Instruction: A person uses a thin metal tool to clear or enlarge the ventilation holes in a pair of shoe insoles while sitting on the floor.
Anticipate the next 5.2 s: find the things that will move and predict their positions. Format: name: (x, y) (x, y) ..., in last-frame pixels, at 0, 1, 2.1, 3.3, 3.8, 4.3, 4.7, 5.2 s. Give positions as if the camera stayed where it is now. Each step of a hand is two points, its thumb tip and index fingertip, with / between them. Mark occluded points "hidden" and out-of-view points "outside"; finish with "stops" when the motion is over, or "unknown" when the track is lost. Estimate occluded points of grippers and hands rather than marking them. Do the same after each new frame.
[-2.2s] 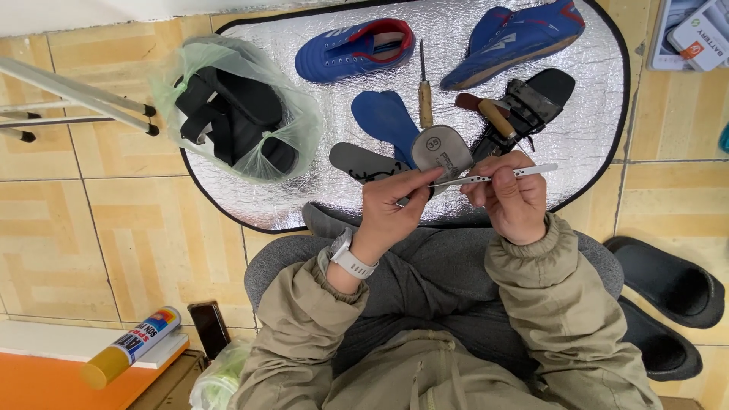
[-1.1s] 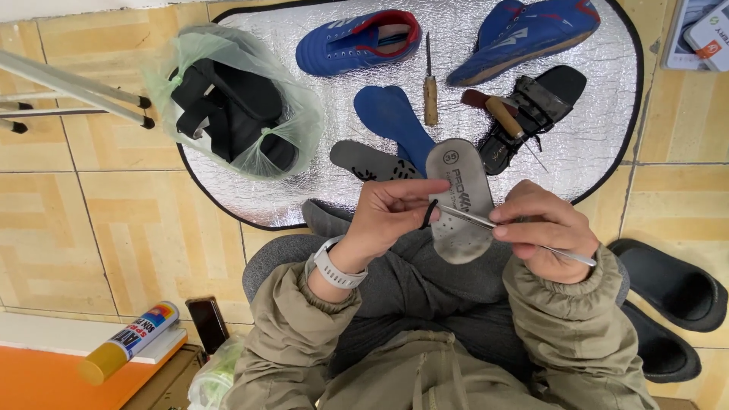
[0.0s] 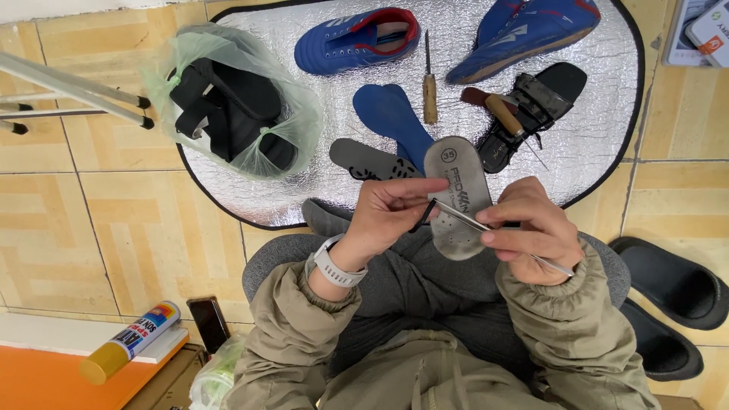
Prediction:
thin metal tweezers: (505, 239) (514, 235) (514, 237) (502, 241) (526, 234) (503, 236) (524, 234) (502, 237)
right hand: (501, 254)/(482, 240) (502, 250)/(489, 231) (501, 245)/(496, 237) (488, 248)/(478, 243) (511, 238)/(506, 237) (489, 243)/(478, 240) (522, 249)/(507, 242) (485, 242)/(479, 243)

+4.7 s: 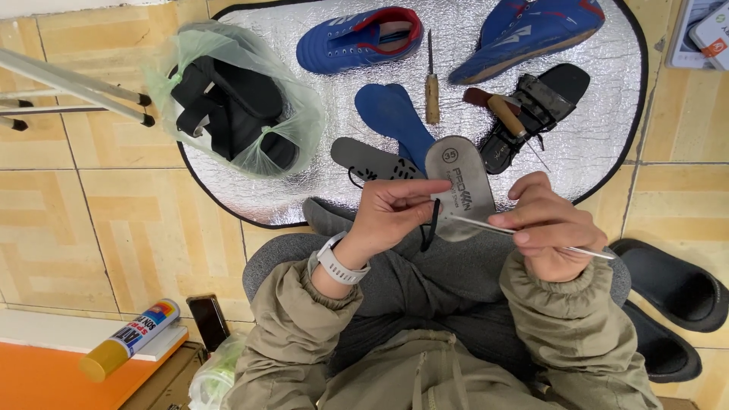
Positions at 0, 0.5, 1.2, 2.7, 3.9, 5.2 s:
thin metal tweezers: (529, 236) (506, 239) (541, 225) (517, 190) (521, 203) (516, 209)
light gray perforated insole: (459, 189) (462, 189) (450, 178) (456, 172) (461, 186) (451, 178)
black shoelace: (432, 225) (432, 218) (434, 212) (443, 216) (446, 221) (438, 233)
right hand: (526, 251)/(510, 243) (489, 243)/(482, 244) (529, 226)/(529, 226) (521, 185)/(510, 187) (520, 206)/(511, 210) (511, 208)/(505, 211)

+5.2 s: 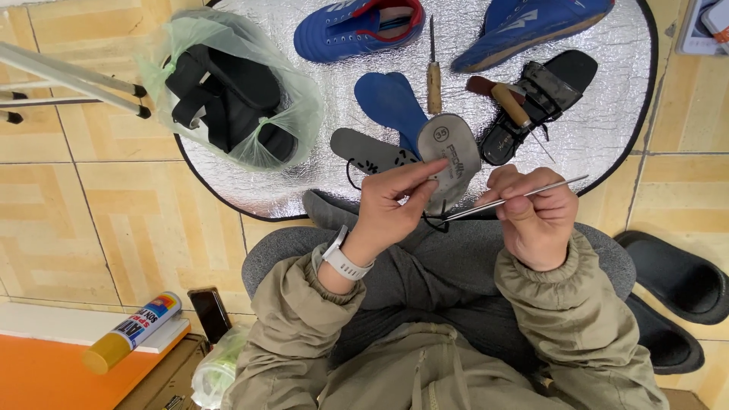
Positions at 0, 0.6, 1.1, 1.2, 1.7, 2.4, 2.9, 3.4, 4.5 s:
thin metal tweezers: (516, 197) (565, 140) (563, 118) (560, 117) (568, 123) (673, 129) (697, 161) hidden (568, 180)
light gray perforated insole: (449, 165) (355, 137) (423, 112) (421, 128) (412, 43) (436, 79) stops
gray insole threaded with black lace: (375, 153) (375, 153) (375, 153) (375, 153) (375, 153) (400, 154) (395, 155) (409, 157) (417, 240)
black shoelace: (437, 223) (461, 198) (486, 145) (486, 141) (479, 138) (516, 128) (469, 178) (463, 185) (478, 182)
left hand: (432, 182)/(440, 162) (316, 115)/(292, 84) (372, 79)/(365, 59) (379, 80)/(379, 62) (365, 75)/(367, 54) (376, 145)/(373, 135) (385, 160)/(386, 141) (408, 173)/(406, 158) (422, 189)/(425, 188)
right hand: (511, 196)/(505, 200) (557, 136)/(558, 138) (575, 112)/(567, 113) (575, 112)/(566, 112) (577, 119)/(570, 115) (696, 127)/(682, 118) (707, 149)/(682, 153) (439, 201)/(436, 176) (570, 176)/(545, 127)

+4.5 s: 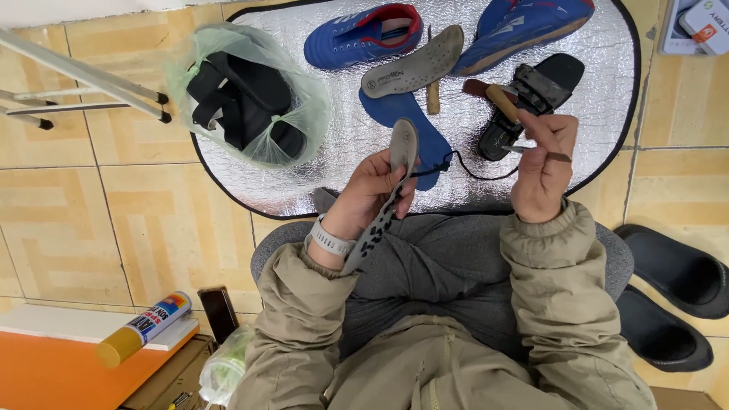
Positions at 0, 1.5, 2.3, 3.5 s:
thin metal tweezers: (540, 153) (493, 172) (490, 179) (495, 169)
gray insole threaded with black lace: (387, 196) (417, 162) (416, 168) (416, 157)
black shoelace: (458, 159) (445, 137) (446, 137) (450, 139)
left hand: (405, 167)/(409, 167) (399, 162)/(413, 159) (420, 159)/(434, 161) (421, 156)/(431, 160)
right hand: (540, 147)/(518, 105) (485, 168)/(468, 165) (479, 183)/(463, 183) (489, 166)/(470, 164)

